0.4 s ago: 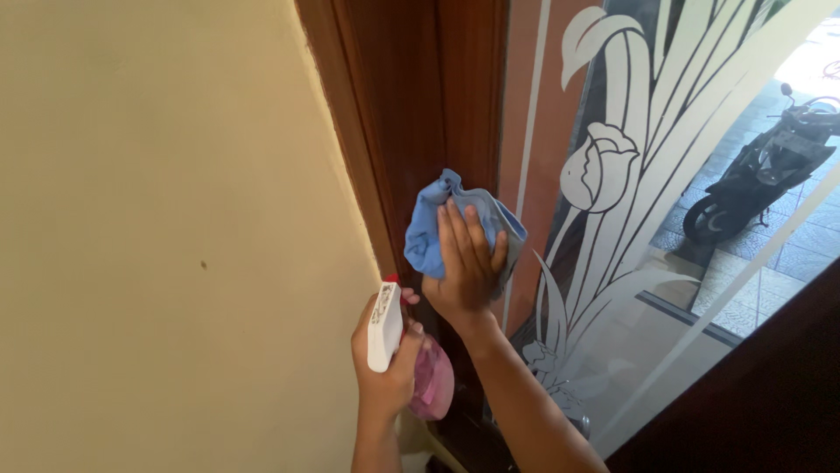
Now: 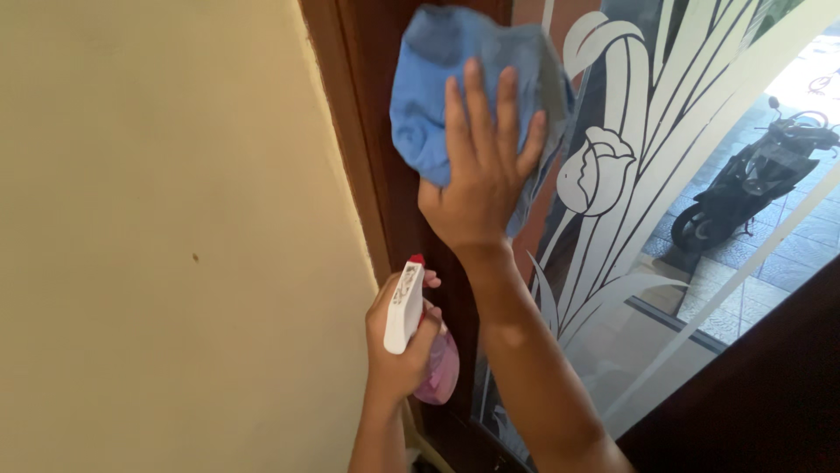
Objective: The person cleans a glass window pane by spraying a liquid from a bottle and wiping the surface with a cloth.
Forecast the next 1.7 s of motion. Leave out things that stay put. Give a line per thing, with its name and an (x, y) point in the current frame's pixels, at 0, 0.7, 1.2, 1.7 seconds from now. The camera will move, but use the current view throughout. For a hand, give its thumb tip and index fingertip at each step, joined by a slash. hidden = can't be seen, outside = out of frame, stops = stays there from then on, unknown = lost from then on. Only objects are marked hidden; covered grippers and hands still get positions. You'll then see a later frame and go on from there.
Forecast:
blue and gray cleaning cloth: (478, 105) (471, 248) (473, 207) (477, 308)
pink spray bottle with white trigger head: (423, 335) (424, 337) (419, 339) (414, 362)
left hand: (431, 313)/(429, 277) (435, 315)/(435, 282) (430, 313)/(429, 283) (426, 338)/(424, 303)
right hand: (444, 160)/(452, 89) (439, 273)/(454, 233) (429, 236)/(447, 190) (450, 329)/(458, 295)

